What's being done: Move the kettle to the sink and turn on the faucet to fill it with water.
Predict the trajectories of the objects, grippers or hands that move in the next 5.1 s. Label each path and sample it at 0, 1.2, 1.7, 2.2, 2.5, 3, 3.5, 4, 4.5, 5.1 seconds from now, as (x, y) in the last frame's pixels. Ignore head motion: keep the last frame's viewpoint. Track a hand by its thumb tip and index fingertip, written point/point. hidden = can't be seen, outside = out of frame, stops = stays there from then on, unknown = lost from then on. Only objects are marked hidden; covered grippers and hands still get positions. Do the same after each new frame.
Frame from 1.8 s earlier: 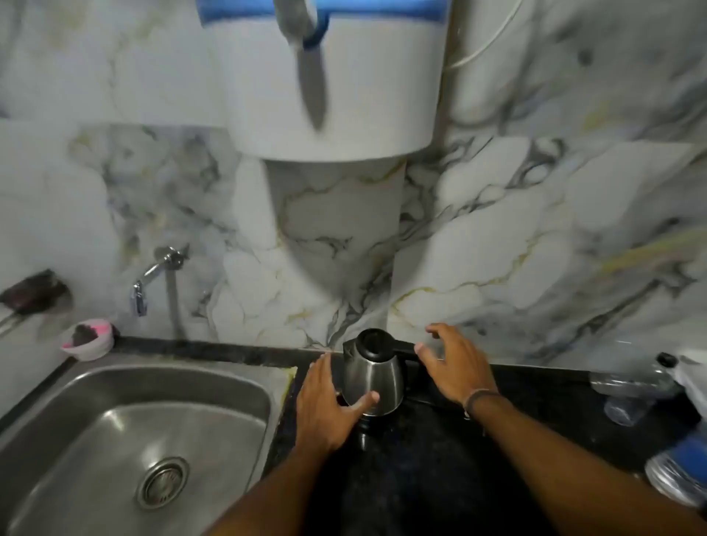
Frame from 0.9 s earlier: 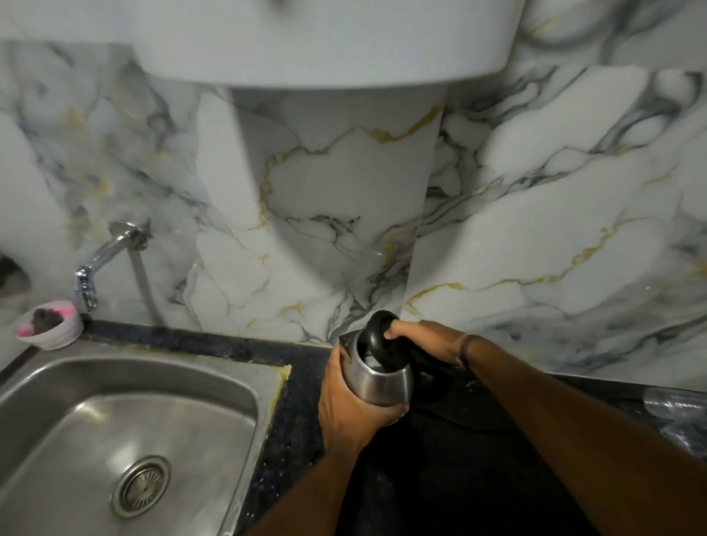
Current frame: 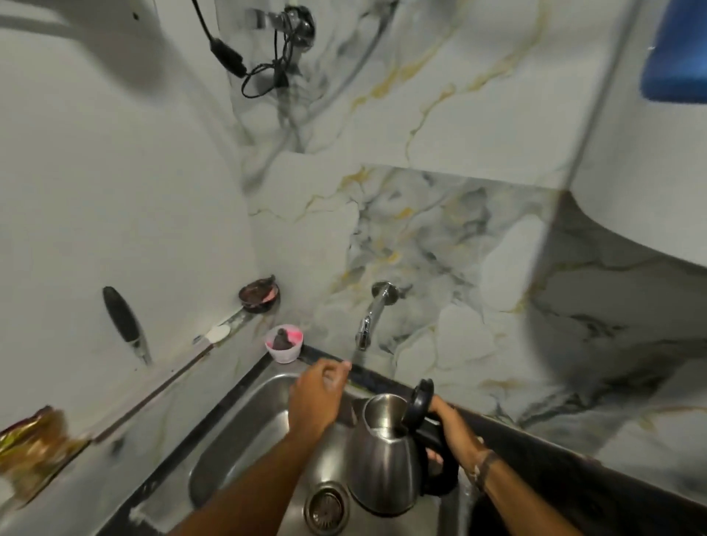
stainless steel electric kettle with black lid and handle: (389, 456) (350, 412) (352, 413) (352, 415) stops
left hand: (352, 358)/(343, 375) (371, 344)/(361, 338) (373, 345)/(357, 338) stops
right hand: (419, 396)/(406, 426) (382, 362)/(370, 389) (386, 361)/(373, 389) (385, 361)/(375, 391) (383, 361)/(371, 391) (387, 362)/(373, 391) (390, 363)/(377, 391) (390, 366)/(376, 391) (382, 361)/(368, 390) (380, 363)/(369, 394)

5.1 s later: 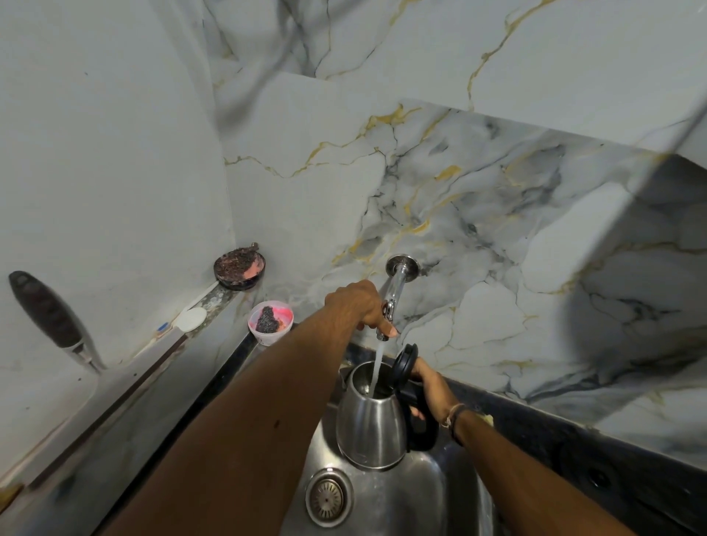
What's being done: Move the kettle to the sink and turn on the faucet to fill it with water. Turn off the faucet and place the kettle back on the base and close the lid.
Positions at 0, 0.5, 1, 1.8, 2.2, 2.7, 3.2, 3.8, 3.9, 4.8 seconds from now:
stainless steel electric kettle with black lid and handle: (374, 419) (373, 419) (374, 421) (376, 421) (377, 420) (429, 448) (597, 470) (656, 470) stops
left hand: (395, 335)/(367, 322) (395, 335)/(367, 322) (396, 336)/(368, 320) (397, 336)/(367, 319) (407, 328)/(371, 318) (418, 480)/(374, 393) outside/(539, 433) (683, 534)/(593, 426) outside/(592, 429) (673, 528)/(595, 431)
right hand: (408, 354)/(391, 387) (408, 357)/(392, 389) (409, 356)/(390, 389) (412, 358)/(392, 385) (415, 363)/(399, 395) (480, 389)/(452, 410) (649, 418)/(629, 449) (683, 438)/(693, 460) (678, 442)/(682, 462) (686, 440)/(670, 442)

